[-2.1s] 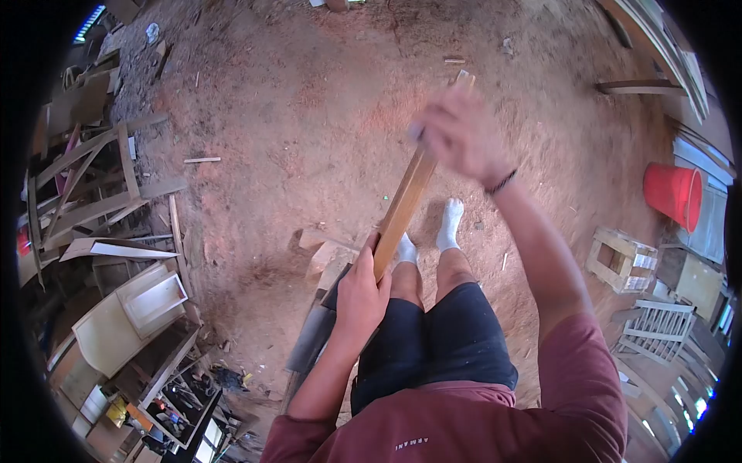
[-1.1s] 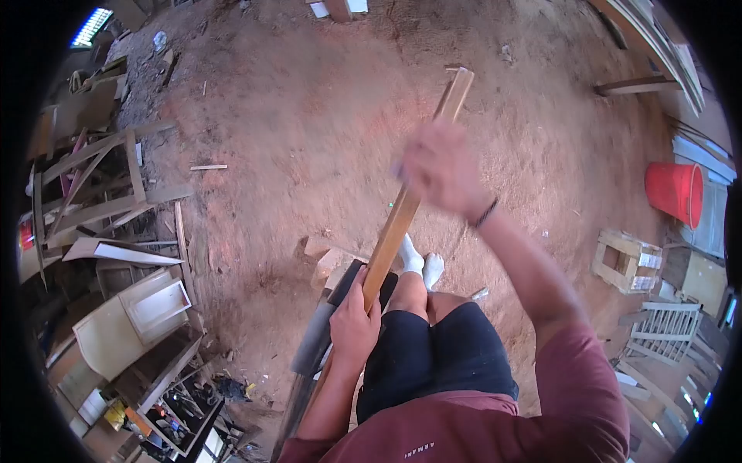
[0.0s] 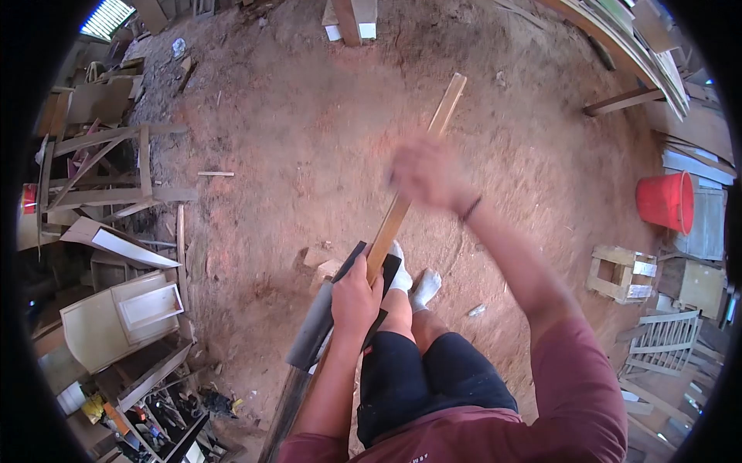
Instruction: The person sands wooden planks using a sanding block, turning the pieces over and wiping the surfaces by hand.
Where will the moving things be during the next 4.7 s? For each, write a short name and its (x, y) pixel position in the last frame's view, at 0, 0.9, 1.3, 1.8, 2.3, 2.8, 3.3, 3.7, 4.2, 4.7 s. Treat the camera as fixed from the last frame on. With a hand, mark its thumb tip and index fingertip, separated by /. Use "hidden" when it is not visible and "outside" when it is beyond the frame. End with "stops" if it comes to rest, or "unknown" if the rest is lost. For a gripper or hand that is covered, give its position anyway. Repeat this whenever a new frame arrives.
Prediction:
sanding block: (410, 169) (416, 153) (391, 214) (374, 243) (372, 252) (361, 265) (356, 274) (348, 292) (351, 282) (341, 313)
left hand: (381, 271)/(368, 252) (397, 282)/(341, 235) (389, 296)/(332, 262) (338, 357)/(316, 337) (339, 357)/(325, 340) (356, 386)/(293, 356) (330, 385)/(312, 367) (326, 384)/(315, 369) (350, 372)/(307, 348) (355, 391)/(294, 359)
right hand: (402, 177)/(399, 171) (403, 154)/(403, 148) (382, 225)/(378, 215) (361, 247)/(358, 239) (363, 256)/(360, 247) (350, 281)/(346, 272) (342, 288)/(342, 279) (339, 297)/(336, 289) (342, 298)/(338, 285) (332, 321)/(326, 312)

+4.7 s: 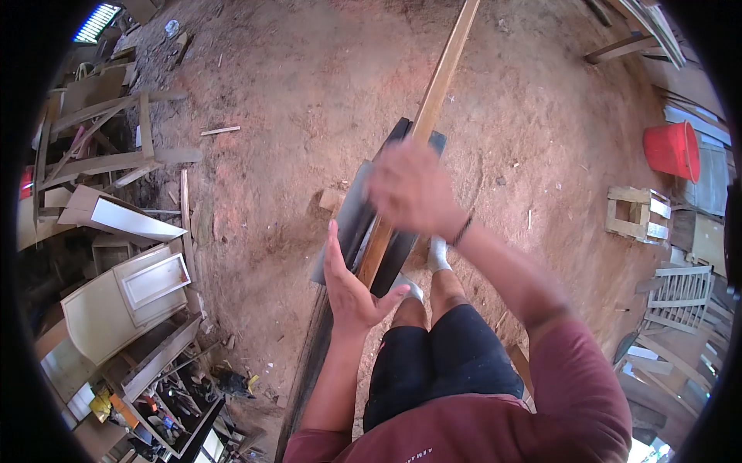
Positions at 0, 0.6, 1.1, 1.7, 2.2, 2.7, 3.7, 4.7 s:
sanding block: (390, 183) (383, 246) (390, 175) (376, 235) (371, 277) (477, 109) (520, 218) (524, 211)
left hand: (413, 286)/(334, 236) (406, 302)/(332, 240) (401, 307)/(331, 245) (396, 311)/(323, 276) (386, 340)/(314, 289) (406, 303)/(374, 257) (491, 69)/(468, 23) (449, 164)/(434, 101)
right hand: (378, 196)/(371, 182) (376, 259)/(366, 250) (380, 192)/(377, 181) (369, 247)/(359, 242) (364, 302)/(350, 296) (484, 99)/(473, 90) (529, 204)/(513, 203) (534, 198)/(516, 195)

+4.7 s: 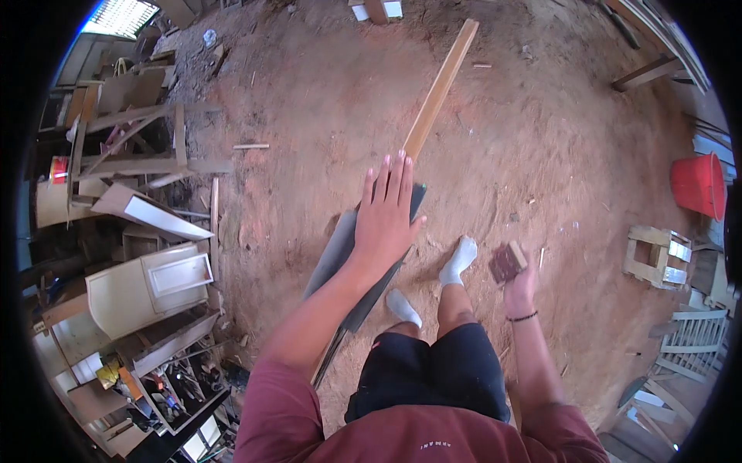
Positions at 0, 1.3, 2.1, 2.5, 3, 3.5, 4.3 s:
sanding block: (508, 262) (324, 326) (332, 338) (330, 329) (333, 332) (335, 340) (470, 231)
left hand: (423, 218)/(405, 160) (333, 393)/(285, 365) (326, 402)/(293, 364) (324, 398)/(293, 361) (325, 394)/(290, 358) (320, 396)/(283, 360) (363, 334)/(342, 295)
right hand: (521, 249)/(502, 244) (316, 339)/(312, 331) (320, 362)/(310, 354) (320, 342)/(312, 333) (325, 354)/(313, 343) (323, 350)/(317, 341) (483, 226)/(472, 216)

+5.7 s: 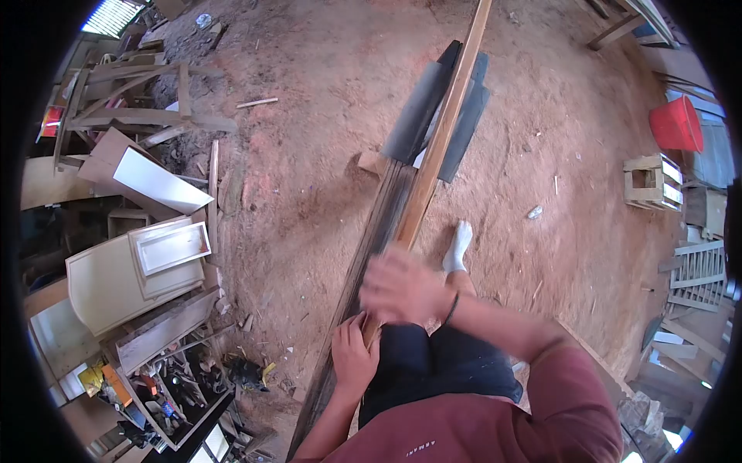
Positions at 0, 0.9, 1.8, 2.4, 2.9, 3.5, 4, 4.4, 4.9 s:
sanding block: (387, 278) (432, 138) (397, 269) (393, 257) (422, 186) (409, 228) (410, 197) (428, 144) (423, 174)
left hand: (377, 333)/(362, 315) (376, 330)/(360, 319) (385, 305)/(371, 291) (390, 305)/(368, 292) (389, 306)/(370, 295) stops
right hand: (378, 312)/(370, 294) (417, 145)/(421, 139) (385, 291)/(376, 276) (379, 276)/(372, 266) (399, 198)/(400, 189) (391, 247)/(386, 232) (390, 211)/(391, 200) (407, 141)/(413, 137) (398, 187)/(398, 176)

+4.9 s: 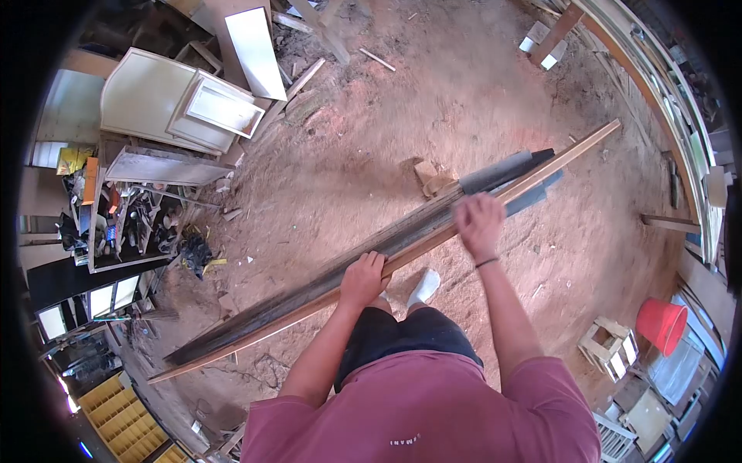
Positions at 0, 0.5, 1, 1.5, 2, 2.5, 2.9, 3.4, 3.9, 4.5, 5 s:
sanding block: (477, 213) (472, 214) (450, 222) (502, 189) (439, 239) (459, 229) (454, 227) (440, 237) (371, 275) (412, 252) (383, 268)
left hand: (389, 276)/(384, 261) (388, 276)/(383, 259) (400, 291)/(388, 251) (439, 277)/(453, 236) (361, 290)/(358, 261) (356, 291)/(353, 278) (356, 291)/(351, 279) (342, 300)/(337, 282) (320, 308)/(314, 301) stops
right hand: (457, 209)/(463, 203) (454, 210)/(458, 204) (434, 222)/(437, 214) (497, 178)/(500, 174) (421, 242)/(423, 233) (441, 227)/(445, 220) (437, 224)/(439, 218) (423, 233)/(427, 226) (355, 281)/(356, 271) (395, 247)/(398, 242) (364, 267)/(370, 258)

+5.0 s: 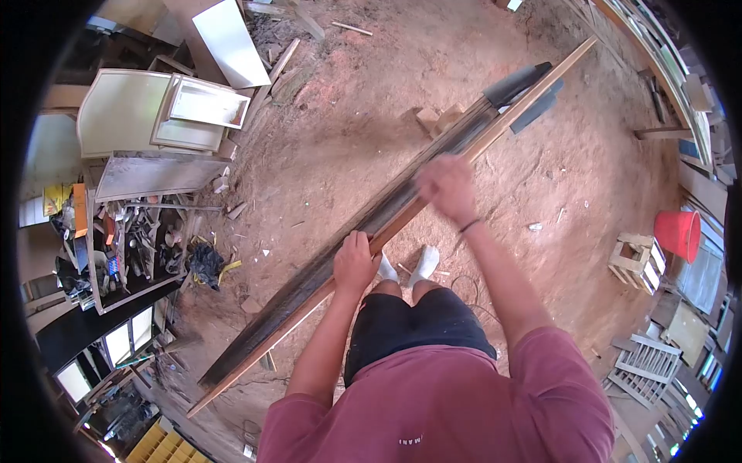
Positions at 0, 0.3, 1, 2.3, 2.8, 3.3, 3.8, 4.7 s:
sanding block: (439, 179) (389, 229) (384, 230) (386, 234) (415, 202) (471, 141) (489, 135) (522, 249)
left hand: (379, 254)/(368, 239) (354, 281)/(342, 262) (354, 279)/(344, 262) (368, 263)/(355, 250) (369, 263)/(356, 249) (367, 262)/(355, 252) (366, 262)/(355, 243) unknown
right hand: (420, 183)/(422, 173) (374, 240)/(369, 230) (366, 234)/(368, 224) (371, 239)/(371, 228) (397, 203)/(399, 198) (454, 131)/(459, 133) (475, 122)/(477, 122) (529, 245)/(519, 240)

